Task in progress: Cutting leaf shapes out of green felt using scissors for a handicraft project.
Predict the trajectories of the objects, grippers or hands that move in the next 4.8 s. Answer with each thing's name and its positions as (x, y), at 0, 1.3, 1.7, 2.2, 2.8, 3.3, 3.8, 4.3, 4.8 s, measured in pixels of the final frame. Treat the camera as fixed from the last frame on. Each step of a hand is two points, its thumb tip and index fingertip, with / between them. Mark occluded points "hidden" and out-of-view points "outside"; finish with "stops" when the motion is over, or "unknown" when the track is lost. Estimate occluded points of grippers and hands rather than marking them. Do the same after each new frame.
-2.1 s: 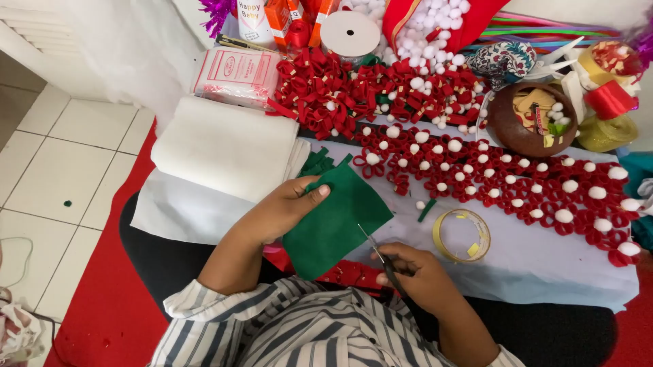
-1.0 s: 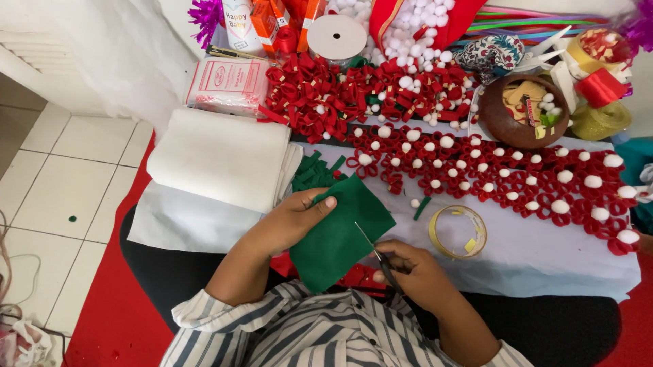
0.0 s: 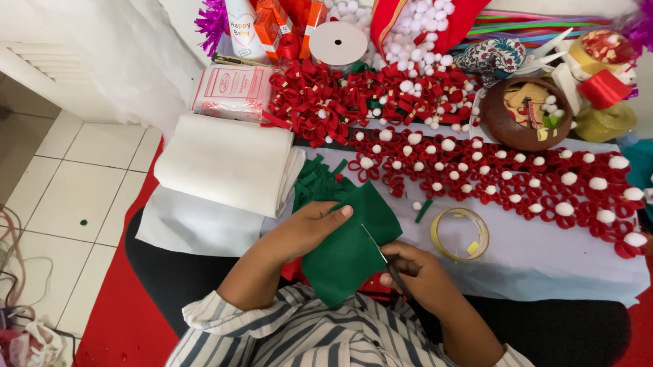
large green felt sheet: (350, 245) (349, 251) (347, 251) (346, 254) (346, 262) (347, 271) (349, 264) (348, 266) (344, 273)
left hand: (347, 211)/(345, 233) (339, 249)/(366, 219) (336, 246)/(364, 217) (336, 251)/(365, 221) (347, 255)/(377, 225) (352, 254)/(384, 225) (347, 249)/(378, 225) stops

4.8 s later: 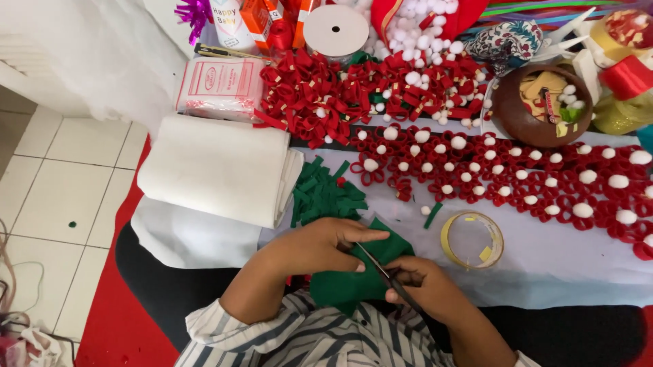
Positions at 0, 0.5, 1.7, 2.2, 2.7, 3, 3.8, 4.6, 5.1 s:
black-handled scissors: (387, 275) (386, 278) hidden hidden hidden (371, 309) (436, 294) (431, 277) (432, 275)
large green felt sheet: (350, 277) (345, 277) (274, 184) stops
wide green felt strip: hidden hidden (428, 268) (417, 277) (407, 284) (383, 269) (389, 250) (393, 246) (394, 246)
left hand: (353, 269)/(385, 238) (345, 272)/(379, 236) (409, 277)/(423, 283) unknown

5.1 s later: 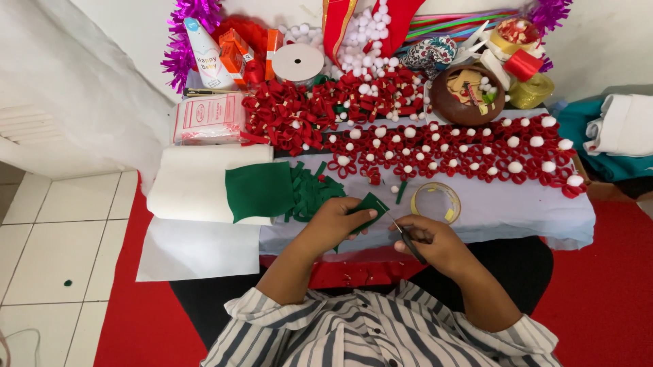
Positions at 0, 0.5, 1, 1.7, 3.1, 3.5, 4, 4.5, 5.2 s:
black-handled scissors: (404, 236) (385, 234) (384, 233) (384, 235) (415, 229) (404, 236) (401, 245) (403, 235) (422, 178)
wide green felt strip: (367, 211) (361, 222) (363, 224) (365, 225) (351, 222) (352, 215) (361, 205) (357, 207) (356, 195)
left hand: (370, 213)/(371, 223) (370, 205)/(374, 215) (370, 203)/(357, 223) (374, 204)/(356, 225) (370, 208)/(369, 214) (363, 206)/(369, 206) (362, 205)/(366, 212) (365, 199)/(368, 203) (360, 194)/(372, 195)
right hand: (394, 245)/(392, 228) (375, 230)/(371, 228) (379, 228)/(370, 231) (378, 232)/(371, 232) (401, 240)/(417, 216) (394, 246)/(401, 223) (391, 254)/(396, 233) (394, 245)/(398, 226) (421, 198)/(422, 168)

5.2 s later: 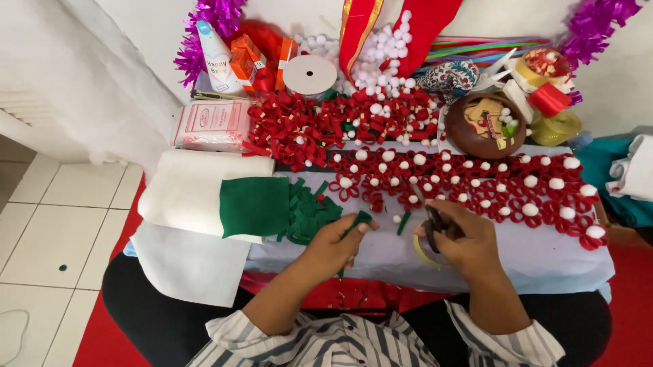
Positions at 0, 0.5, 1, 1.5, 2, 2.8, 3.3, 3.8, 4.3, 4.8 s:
black-handled scissors: (430, 215) (397, 250) (411, 235) (414, 255) stops
wide green felt strip: (356, 226) (354, 232) (355, 235) (359, 256) (363, 255) (366, 262) (364, 261) (363, 259) (370, 263) (371, 265)
left hand: (360, 226)/(374, 228) (360, 229)/(361, 253) (354, 222)/(369, 237) (365, 244)/(373, 245) (370, 246)/(380, 247) (374, 245)/(383, 246) (369, 242)/(379, 243) (362, 239)/(377, 241) (373, 243)/(384, 250) (370, 245)/(384, 252)
right hand: (427, 236)/(431, 205) (403, 261)/(390, 234) (411, 254)/(407, 222) (418, 279)/(411, 248) (414, 275)/(409, 246) (411, 276)/(405, 247) (414, 275)/(407, 247) (417, 272)/(405, 248) (410, 277)/(402, 252) (413, 271)/(401, 247)

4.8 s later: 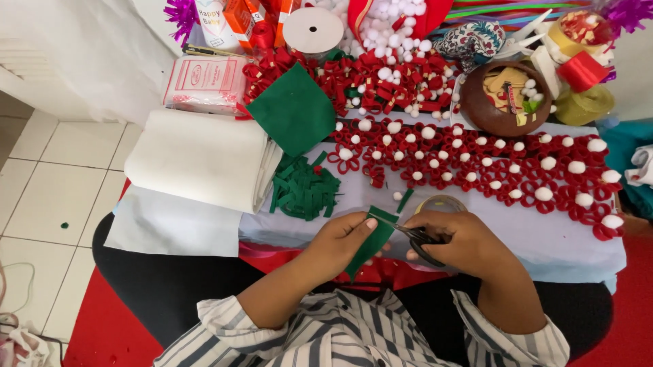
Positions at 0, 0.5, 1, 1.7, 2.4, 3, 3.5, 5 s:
black-handled scissors: (414, 236) (412, 237) (414, 237) (413, 237) (430, 244) (432, 247) (435, 245) (377, 264)
wide green felt strip: (371, 241) (371, 249) (372, 252) (378, 245) (374, 241) (376, 252) (378, 261) (359, 215)
left hand: (371, 219)/(386, 227) (375, 224)/(384, 240) (376, 226)/(385, 242) (369, 249)/(390, 216) (350, 236)/(366, 226) (362, 248)/(371, 244) (368, 259)/(371, 259) (352, 216)/(363, 208)
right hand: (415, 249)/(405, 223) (416, 261)/(409, 231) (415, 257)/(408, 228) (393, 252)/(410, 213) (397, 254)/(425, 225) (397, 255)/(424, 229) (400, 252)/(428, 226) (359, 278)/(363, 259)

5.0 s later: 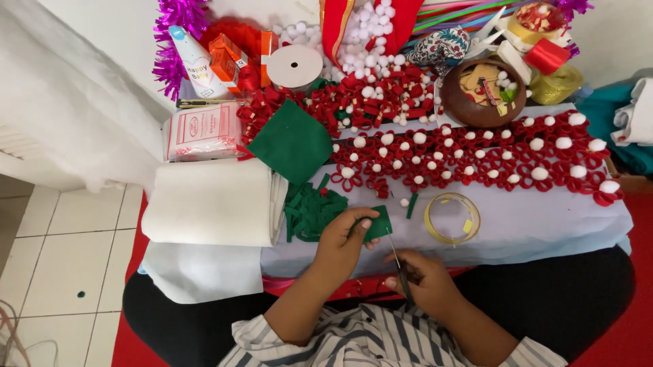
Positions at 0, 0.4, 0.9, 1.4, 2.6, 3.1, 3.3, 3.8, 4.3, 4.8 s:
left hand: (368, 225)/(376, 215) (378, 236)/(377, 220) (377, 238)/(377, 223) (379, 236)/(379, 220) (380, 244)/(384, 228) (379, 246)/(383, 231) (380, 246)/(384, 230) (379, 243)/(385, 226) (373, 236)/(373, 218) (375, 234)/(374, 218)

